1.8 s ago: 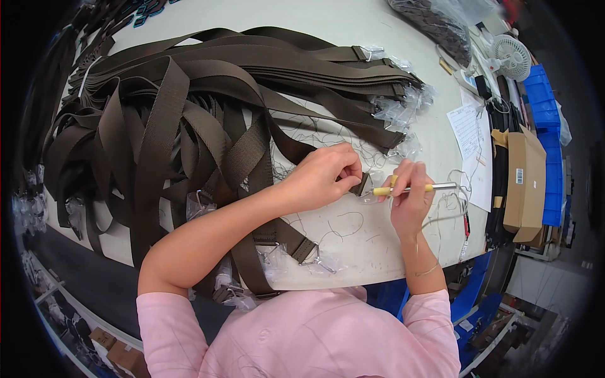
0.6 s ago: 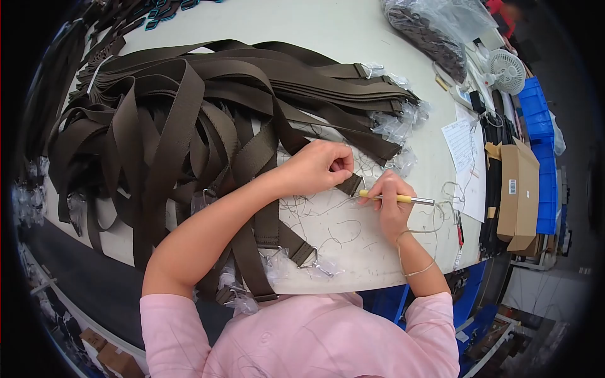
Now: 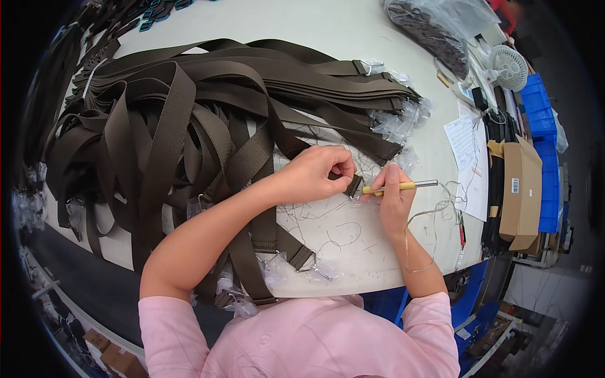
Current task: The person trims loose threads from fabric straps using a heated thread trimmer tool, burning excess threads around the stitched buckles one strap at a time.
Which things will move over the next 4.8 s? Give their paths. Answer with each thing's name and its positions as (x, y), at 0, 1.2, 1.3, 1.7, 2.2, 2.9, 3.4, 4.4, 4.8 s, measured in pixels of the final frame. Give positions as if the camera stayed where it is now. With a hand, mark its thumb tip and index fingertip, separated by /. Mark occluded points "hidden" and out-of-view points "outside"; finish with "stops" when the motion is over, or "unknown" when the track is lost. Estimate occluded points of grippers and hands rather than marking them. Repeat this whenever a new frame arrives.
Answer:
yellow heated thread trimmer pen: (402, 186) (387, 214) (386, 213) (389, 213) (391, 211) (387, 212) stops
brown fabric strap with metal buckle: (291, 146) (302, 156) (303, 157) (299, 154) (309, 163) (307, 159) (300, 147) (310, 147) (309, 149)
left hand: (344, 183)/(347, 176) (344, 198)/(358, 179) (348, 198)/(361, 178) (350, 189)/(357, 177) (371, 196)/(369, 188) (362, 195)/(358, 193) (350, 182)/(353, 173) (356, 190)/(347, 186) (350, 195)/(344, 193)
right hand: (394, 165)/(375, 187) (362, 213)/(380, 212) (361, 210)/(380, 211) (370, 210)/(380, 215) (369, 209)/(387, 210) (366, 212)/(383, 211) (368, 202)/(379, 207) stops

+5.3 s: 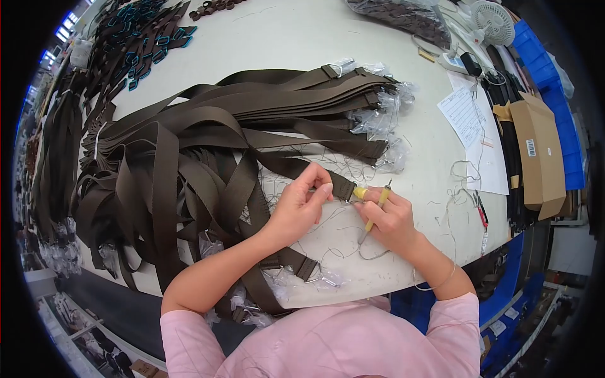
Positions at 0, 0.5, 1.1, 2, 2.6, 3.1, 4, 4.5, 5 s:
yellow heated thread trimmer pen: (375, 214) (375, 215) (377, 214) (375, 215) (405, 189) (384, 181) (382, 184) (423, 189) (389, 225)
left hand: (330, 187)/(326, 189) (328, 196)/(327, 196) (327, 198)/(324, 196) (332, 205)/(339, 188) (339, 188)/(333, 187) (338, 186)/(332, 187) (337, 183)/(331, 185) (328, 185)/(337, 171) (349, 194)/(340, 185)
right hand: (361, 207)/(365, 209) (357, 208)/(366, 210) (357, 209)/(373, 214) (354, 214)/(368, 214) (408, 167)/(373, 184) (364, 164)/(359, 189) (359, 168)/(355, 190) (414, 163)/(397, 157) (368, 214)/(369, 210)

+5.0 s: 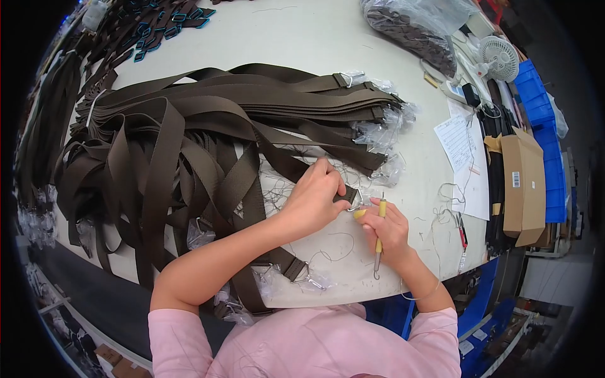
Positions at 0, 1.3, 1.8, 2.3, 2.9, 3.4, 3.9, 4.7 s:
yellow heated thread trimmer pen: (380, 234) (392, 197) (388, 198) (386, 198) (386, 198) (386, 198) (386, 197) (414, 194)
left hand: (345, 201)/(337, 191) (338, 196)/(333, 192) (338, 194)/(332, 190) (338, 193)/(332, 189) (338, 194)/(332, 188) (337, 194)/(331, 188) (337, 194)/(331, 188) (332, 186)/(339, 177)
right hand: (361, 222)/(363, 218) (385, 176)/(368, 198) (375, 177)/(361, 198) (372, 178)/(359, 198) (372, 178)/(358, 198) (372, 177)/(359, 198) (371, 178)/(358, 198) (416, 174)/(391, 190)

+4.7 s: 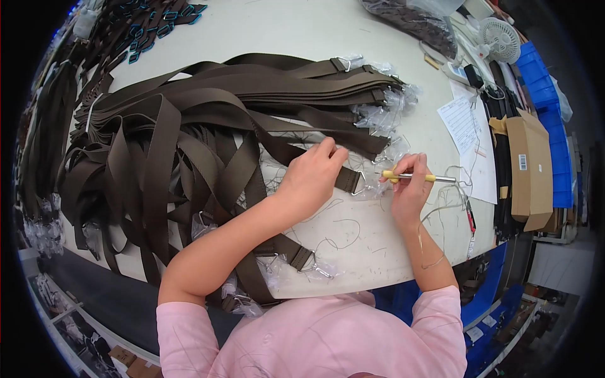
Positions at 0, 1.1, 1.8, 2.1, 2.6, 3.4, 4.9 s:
yellow heated thread trimmer pen: (420, 177) (413, 190) (405, 184) (401, 184) stops
brown fabric strap with metal buckle: (285, 152) (297, 166) (303, 169) (296, 165) stops
left hand: (335, 172)/(342, 163) (334, 196)/(347, 186) (338, 200)/(348, 190) (339, 191)/(348, 184) unknown
right hand: (421, 156)/(396, 174) (409, 167)/(385, 184) (400, 163)/(380, 184) (394, 164)/(376, 183) (391, 163)/(374, 183) (400, 161)/(380, 183) (391, 160)/(374, 181)

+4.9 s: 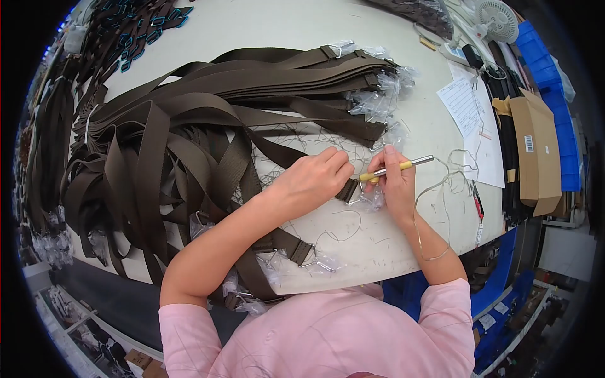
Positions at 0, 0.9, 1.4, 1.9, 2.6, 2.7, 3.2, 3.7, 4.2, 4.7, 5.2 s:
yellow heated thread trimmer pen: (398, 167) (397, 167) (395, 167) (410, 172) (369, 203) (368, 201) (370, 192) (380, 192) (407, 161) (388, 159) (386, 160)
brown fabric strap with metal buckle: (285, 156) (284, 156) (283, 156) (265, 151) (263, 153) (268, 149) (255, 152) (264, 147) (259, 146) stops
left hand: (331, 183)/(342, 171) (333, 181)/(343, 172) (331, 181)/(342, 172) (323, 186)/(331, 154) (301, 188)/(316, 170) (302, 185)/(317, 171) (311, 187)/(315, 177) (325, 191)/(344, 156) (332, 173)/(336, 167) (333, 167)/(333, 163) (333, 167)/(333, 163)
right hand: (389, 146)/(372, 169) (385, 147)/(370, 168) (383, 147)/(368, 168) (406, 154)/(384, 162) (343, 214)/(359, 200) (348, 204)/(361, 198) (350, 189)/(364, 190) (357, 193)/(370, 188) (415, 137)/(378, 159) (378, 137)/(362, 163) (375, 138)/(358, 164)

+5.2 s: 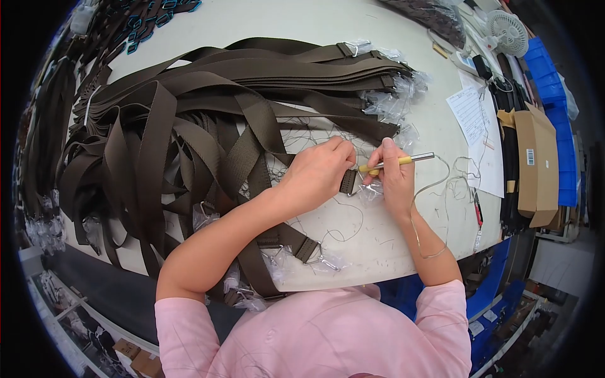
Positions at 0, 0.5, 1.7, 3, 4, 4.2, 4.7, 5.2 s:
yellow heated thread trimmer pen: (398, 162) hidden (393, 171) (401, 172) (390, 172) (390, 172) (405, 152) (398, 152)
left hand: (345, 165)/(345, 161) (346, 164)/(345, 160) (334, 183)/(334, 177) (329, 181)/(341, 159) (328, 181)/(339, 159) (328, 179)/(339, 160) (338, 166)/(333, 160) (336, 166)/(333, 160)

